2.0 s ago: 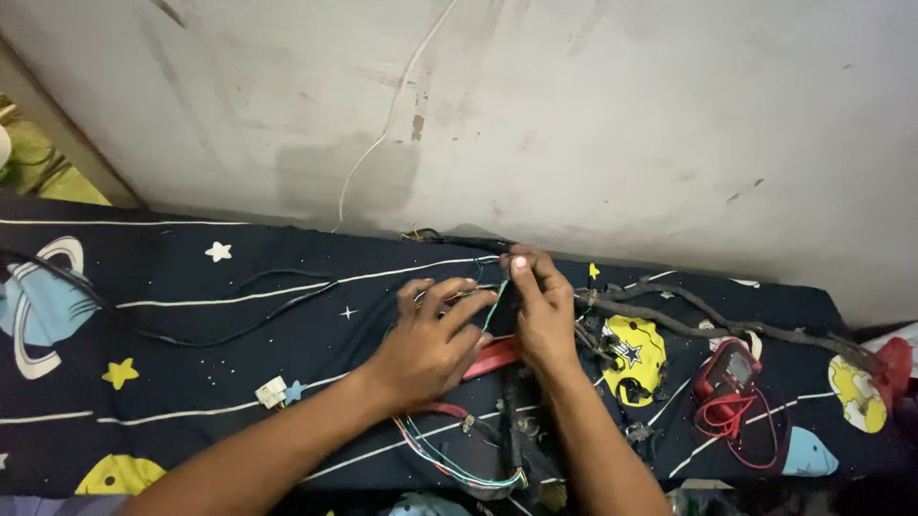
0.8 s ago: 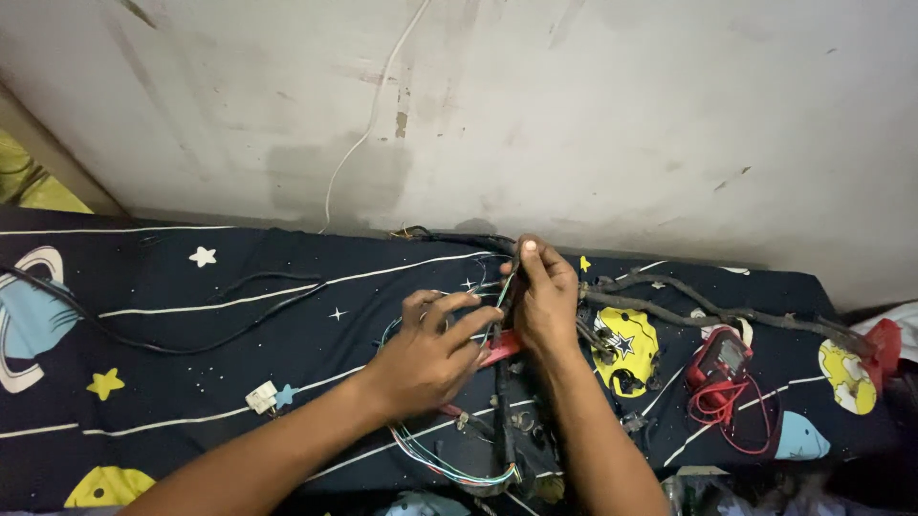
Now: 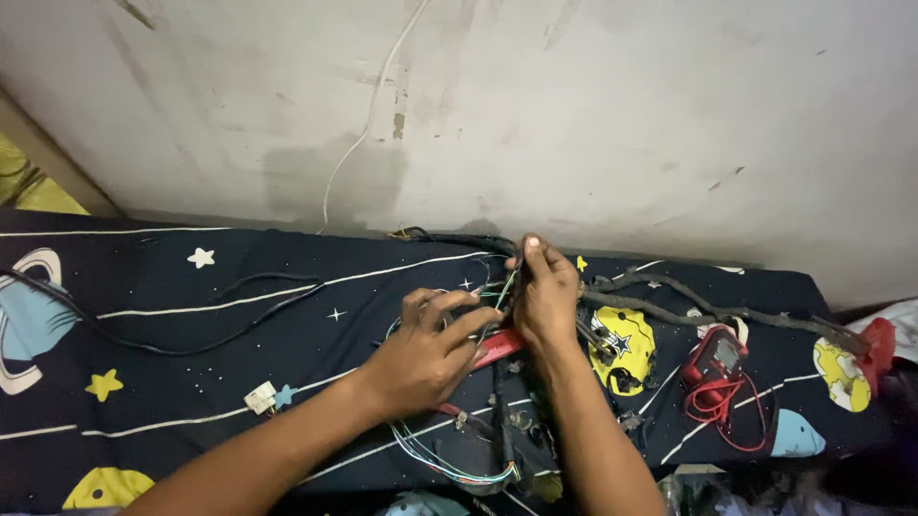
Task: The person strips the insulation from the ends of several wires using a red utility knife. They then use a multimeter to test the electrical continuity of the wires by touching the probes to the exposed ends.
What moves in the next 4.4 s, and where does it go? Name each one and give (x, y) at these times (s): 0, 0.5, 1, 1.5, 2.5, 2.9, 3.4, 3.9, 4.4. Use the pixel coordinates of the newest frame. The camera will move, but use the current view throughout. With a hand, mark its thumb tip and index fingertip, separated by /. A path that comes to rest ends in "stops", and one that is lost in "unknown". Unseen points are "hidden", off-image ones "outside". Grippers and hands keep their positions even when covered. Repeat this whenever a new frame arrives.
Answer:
black wiring harness with multicolored wires: (508, 285) (511, 285) (513, 286) (518, 286) (524, 286) (528, 285) stops
left hand: (485, 350)/(462, 356) (485, 353)/(466, 358) (484, 358)/(465, 362) (487, 358)/(465, 363) (487, 366)/(492, 346) (491, 371)/(491, 358) (486, 369)/(481, 360) (489, 375)/(482, 368) (478, 367)/(471, 359)
right hand: (530, 243)/(521, 247) (533, 238)/(525, 242) (537, 237)/(530, 242) (545, 234)/(537, 240) (551, 233)/(544, 238) (559, 231)/(555, 238) (567, 231)/(562, 235) stops

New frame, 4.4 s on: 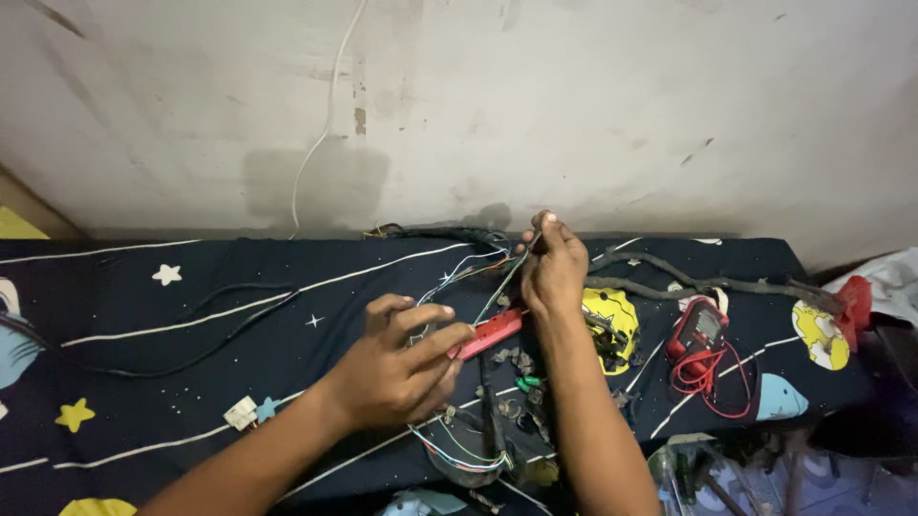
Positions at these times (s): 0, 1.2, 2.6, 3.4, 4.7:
black wiring harness with multicolored wires: (512, 275) (520, 276) (508, 257) (455, 276) (439, 283)
left hand: (459, 363)/(452, 356) (465, 378)/(458, 375) (441, 340)/(423, 345) (353, 253)/(345, 262) (404, 283)/(398, 284)
right hand: (546, 216)/(542, 219) (554, 216)/(550, 221) (564, 209)/(552, 208) (457, 284)/(506, 217) (448, 288)/(450, 261)

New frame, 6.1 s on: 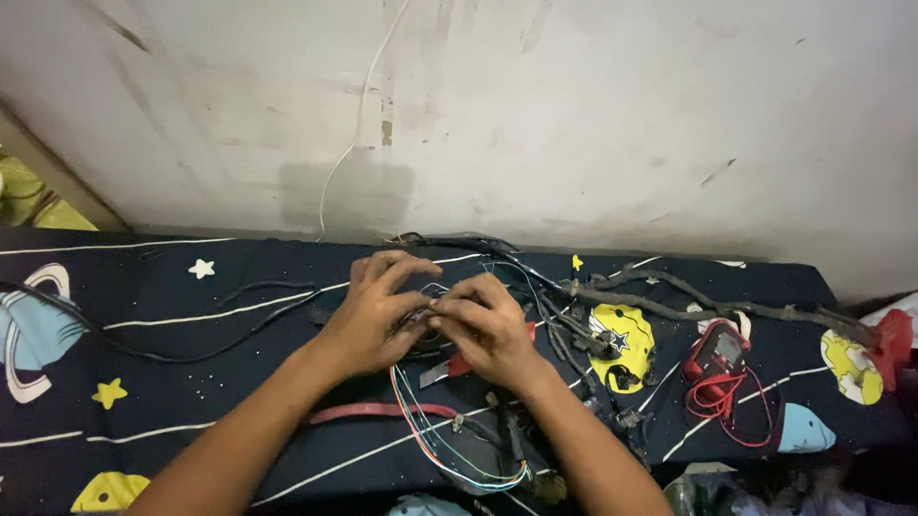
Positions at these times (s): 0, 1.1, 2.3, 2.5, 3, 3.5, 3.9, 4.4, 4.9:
black wiring harness with multicolored wires: (438, 304) (448, 294) (446, 299) (453, 304) (427, 307) (420, 306) (418, 302) (427, 301) (418, 311)
left hand: (424, 326)/(427, 312) (426, 283)/(420, 286) (441, 317)/(438, 293) (443, 318)/(434, 318) (424, 290)/(426, 300) (423, 284)/(409, 297) (415, 277)/(397, 291) (425, 282)/(418, 293) (417, 280)/(412, 296)
right hand: (434, 316)/(432, 311) (467, 286)/(453, 278) (449, 306)/(445, 283) (449, 313)/(457, 269) (423, 313)/(424, 308) (425, 317)/(429, 327) (429, 317)/(433, 331) (436, 308)/(436, 311) (425, 327)/(425, 333)

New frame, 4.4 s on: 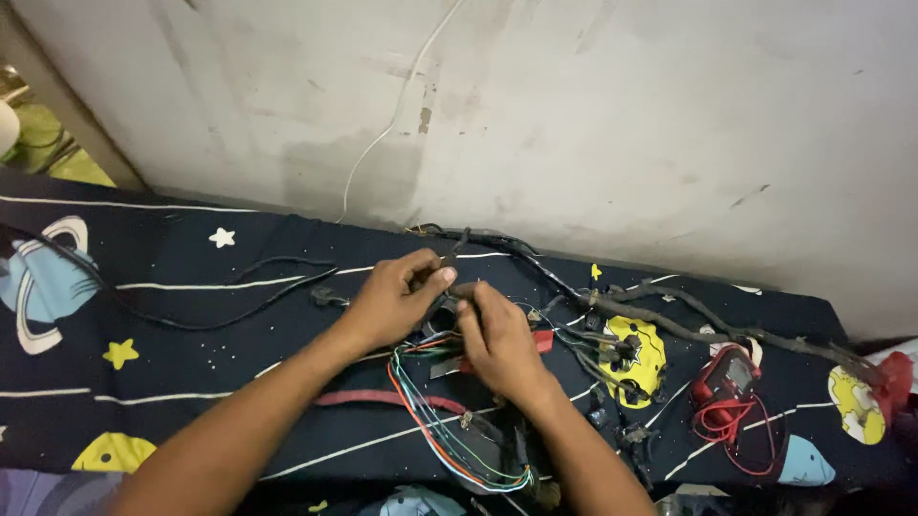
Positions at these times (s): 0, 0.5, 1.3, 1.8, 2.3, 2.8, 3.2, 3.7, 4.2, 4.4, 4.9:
black wiring harness with multicolored wires: (449, 294) (438, 303) (429, 310) (454, 292) (464, 282) (461, 285) (463, 284) (466, 290) stops
left hand: (449, 275)/(440, 285) (440, 272)/(432, 288) (435, 270)/(429, 287) (448, 273)/(450, 263) (451, 293)/(452, 256) (448, 290)/(452, 273) (451, 291)/(448, 281) (456, 296)/(462, 283) (454, 282)/(456, 272) (453, 286)/(457, 277) (459, 293)/(464, 282)
right hand: (459, 302)/(458, 305) (445, 321)/(444, 326) (433, 337)/(435, 337) (474, 295)/(472, 304) (474, 289)/(467, 282) (457, 298)/(462, 288) (457, 296)/(467, 281) (475, 285)/(476, 281) (459, 295)/(467, 280) (457, 296)/(467, 278) (467, 290)/(473, 289)

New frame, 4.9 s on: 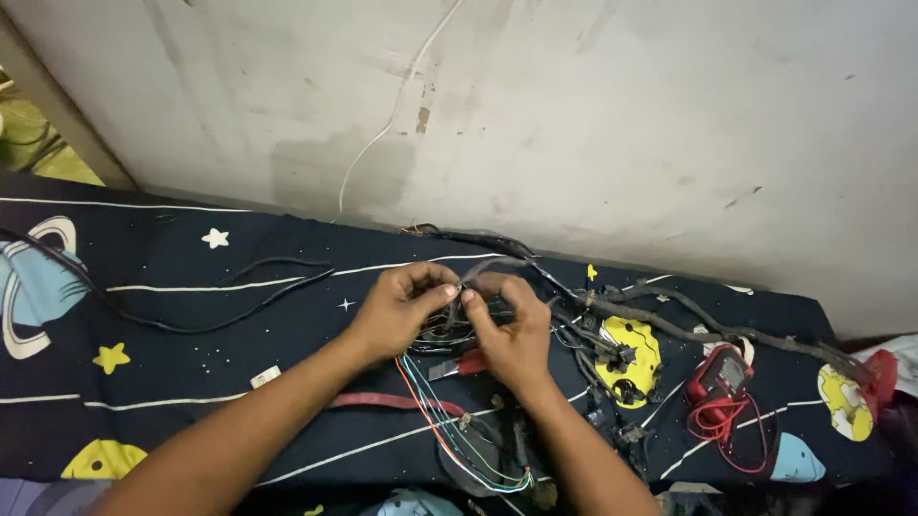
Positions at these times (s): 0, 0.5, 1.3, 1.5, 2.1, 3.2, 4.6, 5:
left hand: (456, 293)/(460, 282) (453, 297)/(454, 289) (452, 295)/(455, 300) (456, 295)/(458, 301) (454, 291)/(460, 295) (455, 306)/(457, 315) (445, 281)/(440, 317) (453, 288)/(464, 310)
right hand: (464, 291)/(470, 290) (464, 291)/(463, 289) (462, 294)/(471, 300) (467, 294)/(477, 292) (476, 289)/(477, 292) (476, 291)/(478, 296) (468, 294)/(471, 294) (483, 285)/(481, 289)

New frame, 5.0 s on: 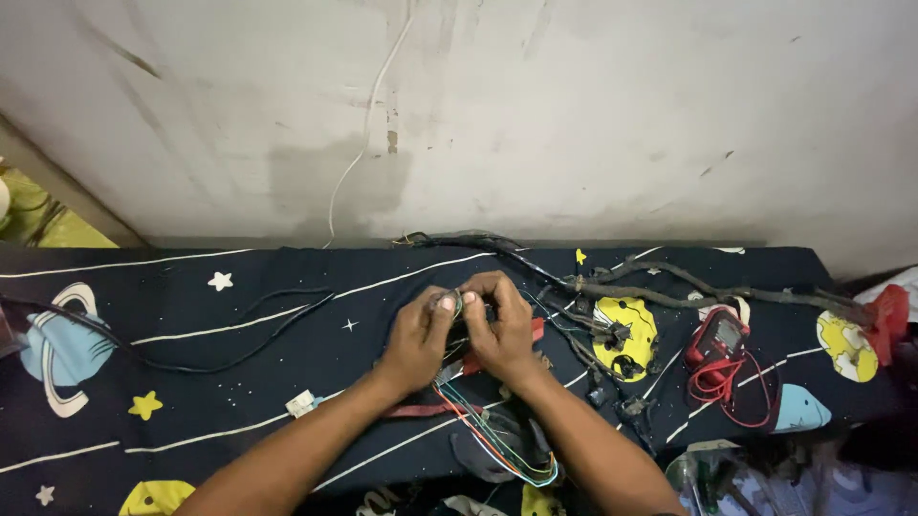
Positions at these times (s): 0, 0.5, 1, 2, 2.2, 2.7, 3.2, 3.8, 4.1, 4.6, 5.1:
black wiring harness with multicolored wires: (458, 302) (461, 305) (453, 293) (450, 287) (451, 287) (449, 293) (455, 292) (457, 292) (448, 293) (441, 301) (426, 309)
left hand: (443, 297)/(458, 314) (456, 309)/(458, 319) (443, 293)/(446, 309) (453, 290)/(455, 272) (449, 290)/(451, 276) (447, 301)/(448, 284) (444, 291)/(434, 284) (449, 289)/(438, 285) (435, 275)/(433, 271) (445, 279)/(429, 293) (433, 275)/(421, 294)
right hand: (470, 291)/(468, 294) (474, 288)/(471, 294) (461, 286)/(460, 280) (453, 303)/(459, 281) (456, 304)/(459, 286) (451, 305)/(459, 285) (442, 311)/(459, 276) (437, 317)/(451, 284) (438, 310)/(440, 285) (428, 314)/(438, 302) (431, 323)/(439, 337)

